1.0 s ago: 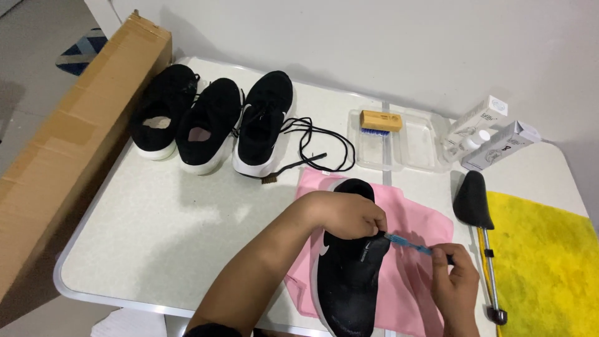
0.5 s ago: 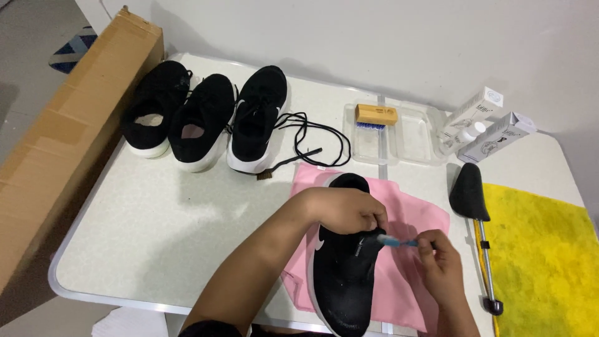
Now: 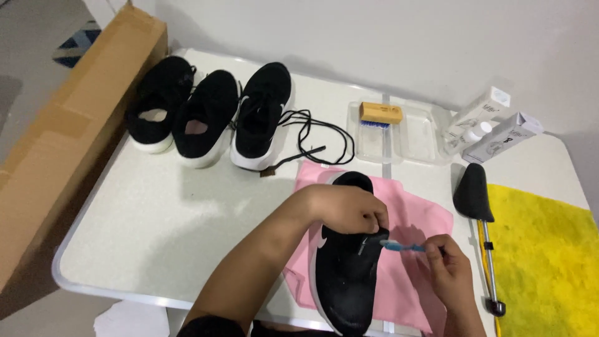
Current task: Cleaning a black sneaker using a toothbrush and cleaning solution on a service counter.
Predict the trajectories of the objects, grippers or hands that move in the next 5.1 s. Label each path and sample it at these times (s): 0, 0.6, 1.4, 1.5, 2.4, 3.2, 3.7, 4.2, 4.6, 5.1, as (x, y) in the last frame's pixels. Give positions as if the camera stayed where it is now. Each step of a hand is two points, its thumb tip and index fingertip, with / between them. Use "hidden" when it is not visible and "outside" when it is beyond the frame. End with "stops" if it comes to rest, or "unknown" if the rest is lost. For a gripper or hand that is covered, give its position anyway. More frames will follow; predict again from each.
blue toothbrush: (412, 248) (401, 250) (412, 245) (405, 250) (384, 269) (408, 245) (419, 239) (415, 238) (410, 237) (402, 248)
left hand: (372, 225)/(382, 234) (381, 229)/(374, 238) (379, 222)/(380, 234) (379, 223)/(380, 234) (379, 223)/(373, 237) (357, 224)/(352, 236) (357, 224)/(352, 234) (354, 219)/(355, 237) (357, 220)/(359, 238) (360, 222)/(372, 236)
right hand: (429, 245)/(427, 252) (422, 245)/(419, 251) (433, 239)/(431, 246) (426, 242)/(423, 249) (414, 260)/(411, 264) (440, 241)/(433, 246) (453, 235)/(448, 240) (448, 235)/(444, 239) (440, 237)/(437, 241) (424, 242)/(425, 251)

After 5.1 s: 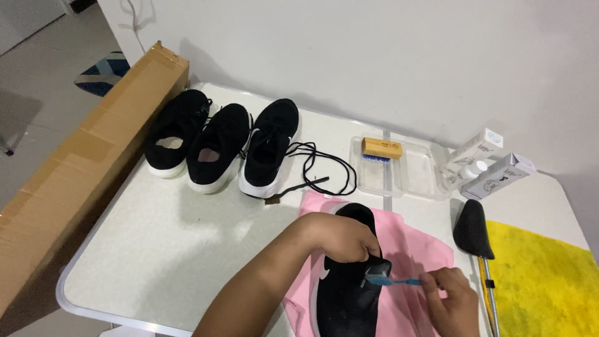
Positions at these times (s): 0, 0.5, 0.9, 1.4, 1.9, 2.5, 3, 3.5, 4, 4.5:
blue toothbrush: (402, 282) (396, 289) (421, 277) (416, 283) (436, 220) (393, 173) (396, 187) (447, 264) (414, 285) (401, 286)
left hand: (361, 254)/(373, 268) (383, 261)/(380, 269) (382, 256)/(373, 270) (379, 256)/(374, 269) (366, 265)/(365, 266) (362, 259)/(369, 262) (357, 268)/(365, 262) (369, 261)/(354, 267) (363, 251)/(354, 255) (361, 250)/(349, 261)
right hand: (424, 277)/(425, 286) (420, 281)/(423, 285) (446, 268)/(447, 276) (441, 270)/(443, 278) (462, 234)/(466, 234) (411, 179)/(407, 178) (424, 190)/(419, 188) (472, 279)/(472, 276) (440, 301)/(443, 299) (423, 299)/(425, 290)

